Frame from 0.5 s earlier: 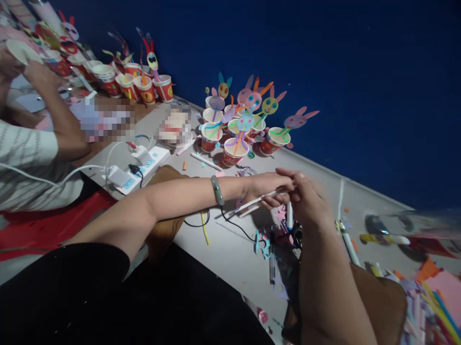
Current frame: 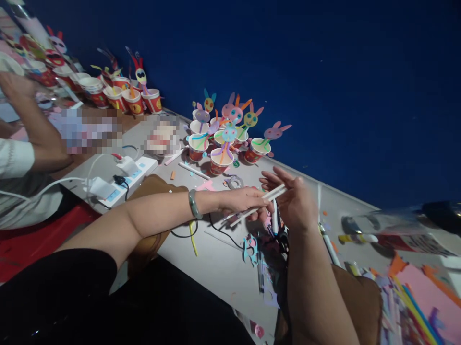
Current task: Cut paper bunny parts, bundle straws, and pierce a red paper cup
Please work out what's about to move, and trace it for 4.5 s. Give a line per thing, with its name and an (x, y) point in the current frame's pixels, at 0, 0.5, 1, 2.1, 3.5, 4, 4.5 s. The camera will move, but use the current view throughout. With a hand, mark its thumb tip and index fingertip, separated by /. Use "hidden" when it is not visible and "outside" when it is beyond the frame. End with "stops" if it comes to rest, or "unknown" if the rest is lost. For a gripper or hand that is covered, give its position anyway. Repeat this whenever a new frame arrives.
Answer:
bundle of white straws: (258, 205) (255, 205) (255, 205) (254, 216) (239, 172) (232, 154) (236, 168)
left hand: (273, 203)/(272, 213) (273, 199)/(269, 211) (274, 201)/(272, 206) (280, 194)/(267, 196) (254, 152)/(252, 157) (244, 131)/(245, 136) (253, 146)/(248, 152)
right hand: (294, 176)/(267, 170) (268, 186)/(259, 181) (274, 187)/(272, 189) (273, 191)/(275, 191) (359, 211)/(360, 205) (284, 249)/(282, 244) (237, 188)/(235, 186)

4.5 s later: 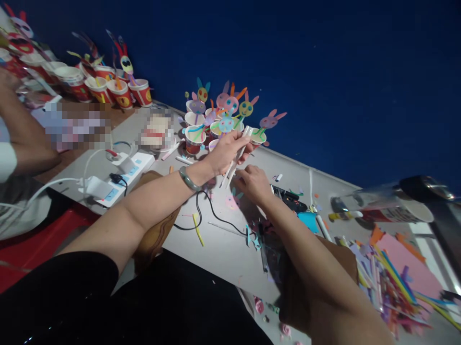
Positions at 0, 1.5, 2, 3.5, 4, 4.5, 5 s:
bundle of white straws: (236, 158) (239, 171) (240, 177) (240, 173) (246, 179) (245, 179) (245, 175)
roll of clear tape: hidden (286, 175) (278, 175) (273, 170) (273, 185) (275, 185) (279, 184)
left hand: (252, 136)/(248, 141) (265, 174)/(263, 166) (266, 179)/(264, 179) (268, 164)/(254, 165) (271, 182)/(263, 182) (270, 180)/(259, 181) (273, 176)/(262, 175)
right hand: (236, 179)/(234, 176) (297, 168)/(286, 180) (287, 172)/(279, 181) (286, 209)/(284, 204) (265, 189)/(260, 172) (263, 188)/(270, 188) (271, 189)/(270, 182)

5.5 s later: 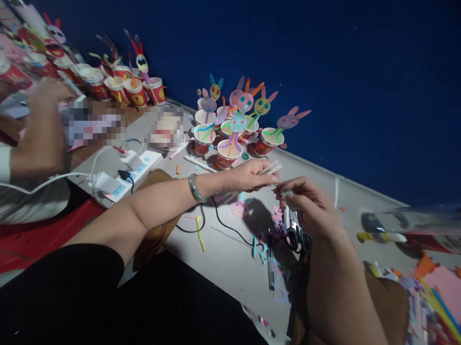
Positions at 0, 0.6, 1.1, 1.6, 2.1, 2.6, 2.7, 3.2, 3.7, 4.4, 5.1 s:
bundle of white straws: (252, 182) (247, 191) (249, 182) (253, 184) (254, 185) (253, 184) (252, 183) (262, 185) (264, 187) (266, 187) (263, 182)
roll of clear tape: (287, 195) (290, 197) (282, 189) (278, 191) (275, 195) hidden hidden hidden (282, 199) (283, 200) (285, 192)
left hand: (282, 179)/(274, 179) (287, 180)/(271, 183) (273, 182)/(263, 182) (271, 187)/(262, 186) (269, 189)/(261, 187) (279, 180)/(280, 184) (273, 176)/(277, 179) (275, 186)/(279, 188) (275, 184)/(285, 187) (275, 184)/(287, 179) (273, 179)/(283, 176)
right hand: (284, 193)/(285, 191) (280, 188)/(279, 191) (266, 191)/(274, 183) (272, 193)/(278, 186) (267, 195)/(271, 192) (286, 184)/(288, 189) (290, 183)/(291, 188) (283, 184)/(284, 191) (282, 179)/(283, 189) (288, 178)/(283, 193) (272, 185)/(281, 182)

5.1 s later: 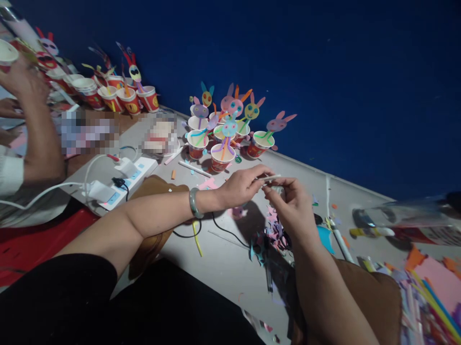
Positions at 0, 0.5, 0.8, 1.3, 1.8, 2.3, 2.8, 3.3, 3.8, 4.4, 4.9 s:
bundle of white straws: (256, 184) (252, 189) (251, 189) (251, 188) (250, 185) (250, 196) (250, 199) (253, 204) (256, 209) (249, 198) (251, 197)
roll of clear tape: (277, 193) (275, 198) (275, 197) (276, 199) (286, 199) hidden hidden hidden hidden (281, 195) (277, 192)
left hand: (265, 181)/(274, 177) (272, 182)/(271, 184) (272, 179)/(271, 184) (273, 177)/(270, 181) (275, 172)/(268, 177) (279, 177)/(268, 184) (280, 185)/(273, 186) (279, 187)/(268, 185) (280, 188)/(273, 187) (278, 189)/(273, 184) (276, 191)/(276, 189)
right hand: (264, 186)/(272, 183) (259, 191)/(265, 188) (258, 190)/(265, 187) (259, 189)/(268, 190) (269, 189)/(277, 191) (274, 187)/(274, 190) (268, 186)/(272, 189) (269, 187)/(273, 191) (274, 191)/(276, 194) (269, 196)/(278, 188) (266, 197)/(270, 184)

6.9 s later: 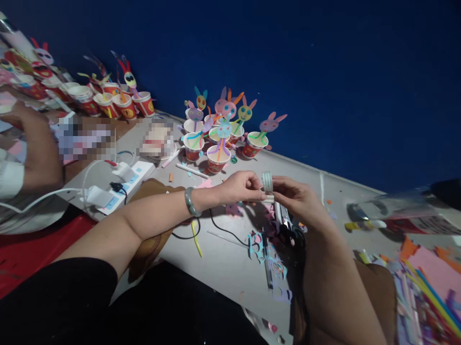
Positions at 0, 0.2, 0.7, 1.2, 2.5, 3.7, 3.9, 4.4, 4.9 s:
bundle of white straws: (245, 199) (245, 200) (243, 203) (246, 195) (247, 205) (239, 229) (238, 231) (239, 218) (240, 195)
roll of clear tape: (267, 182) (266, 182) (263, 185) (257, 176) (260, 176) (269, 196) (269, 197) (273, 198) (257, 197)
left hand: (269, 197)/(257, 189) (268, 199)/(259, 190) (268, 203)/(264, 201) (274, 190)/(265, 186) (277, 194)/(264, 193) (274, 226)/(267, 215) (272, 234)/(262, 225) (265, 208)/(258, 207) (263, 180)/(255, 182)
right hand: (267, 193)/(263, 187) (267, 193)/(262, 187) (268, 193)/(264, 183) (269, 186)/(270, 172) (271, 184)/(272, 185) (266, 193)/(258, 184) (264, 195)/(256, 188) (275, 193)/(265, 187) (257, 195)/(261, 172)

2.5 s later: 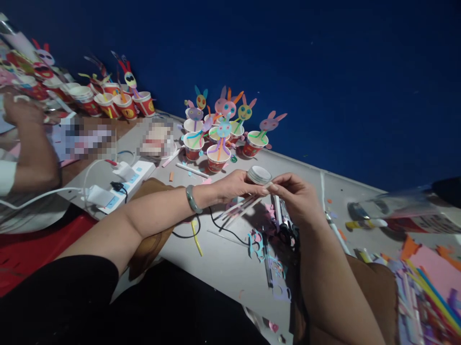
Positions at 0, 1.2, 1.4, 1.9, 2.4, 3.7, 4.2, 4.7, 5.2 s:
bundle of white straws: (246, 204) (239, 228) (237, 230) (238, 217) (240, 195) (241, 198) (240, 197) (247, 200) (248, 202)
roll of clear tape: (259, 175) (268, 195) (268, 196) (272, 197) (257, 196) (270, 190) (270, 191) (274, 188) (276, 189)
left hand: (276, 193)/(264, 192) (273, 225)/(267, 214) (272, 232)/(262, 224) (265, 207)/(258, 206) (262, 179)/(254, 181) (260, 181)/(261, 178) (271, 179)/(258, 181) (274, 178)/(259, 184) (265, 178)/(262, 187)
right hand: (271, 183)/(272, 184) (266, 192)/(258, 183) (263, 193)/(256, 187) (274, 192)/(264, 185) (256, 194)/(261, 171) (268, 187)/(265, 181) (266, 186)/(263, 180) (270, 183)/(269, 179) (271, 184)/(272, 180)

